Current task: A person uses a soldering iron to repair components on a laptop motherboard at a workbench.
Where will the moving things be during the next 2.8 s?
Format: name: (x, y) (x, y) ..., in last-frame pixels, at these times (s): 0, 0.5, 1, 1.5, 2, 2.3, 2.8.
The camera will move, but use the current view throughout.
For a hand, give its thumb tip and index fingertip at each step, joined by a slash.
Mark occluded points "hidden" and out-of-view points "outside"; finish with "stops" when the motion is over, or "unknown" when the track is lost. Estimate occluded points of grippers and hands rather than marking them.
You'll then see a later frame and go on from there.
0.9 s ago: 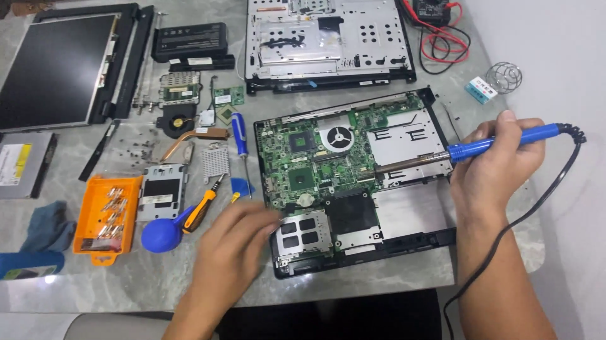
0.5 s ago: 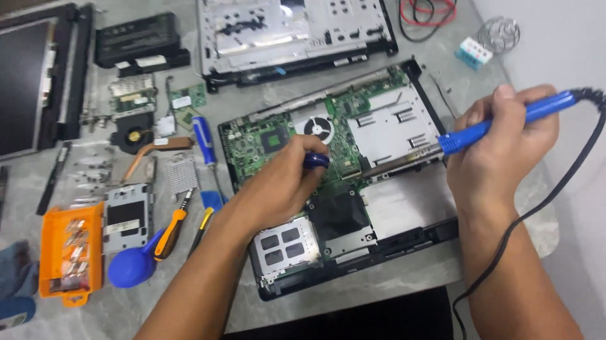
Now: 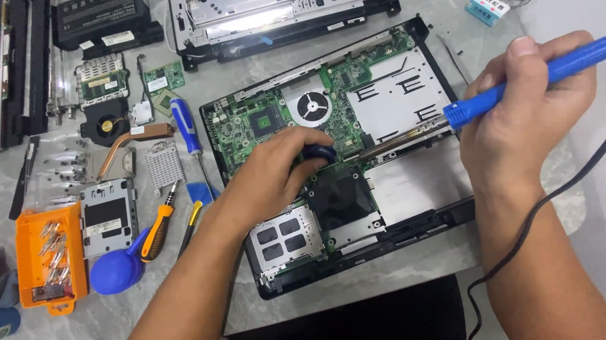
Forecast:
blue soldering iron: (464, 112) (455, 115) (453, 116) (454, 117) (454, 116) (456, 115) (451, 117)
small dark blue solder wire spool: (320, 153) (322, 155) (322, 157) (319, 159) (313, 165) (310, 165) hidden
left hand: (323, 164)/(329, 146) (325, 163)/(332, 147) (327, 165)/(334, 148) (328, 169)/(333, 155) (323, 162)/(325, 162) (324, 159)/(325, 162) (333, 164)/(328, 166)
right hand: (523, 42)/(529, 68) (509, 47)/(517, 69) (506, 49)/(518, 68) (507, 48)/(520, 70) (510, 47)/(522, 70) (514, 44)/(526, 68) (503, 49)/(516, 71)

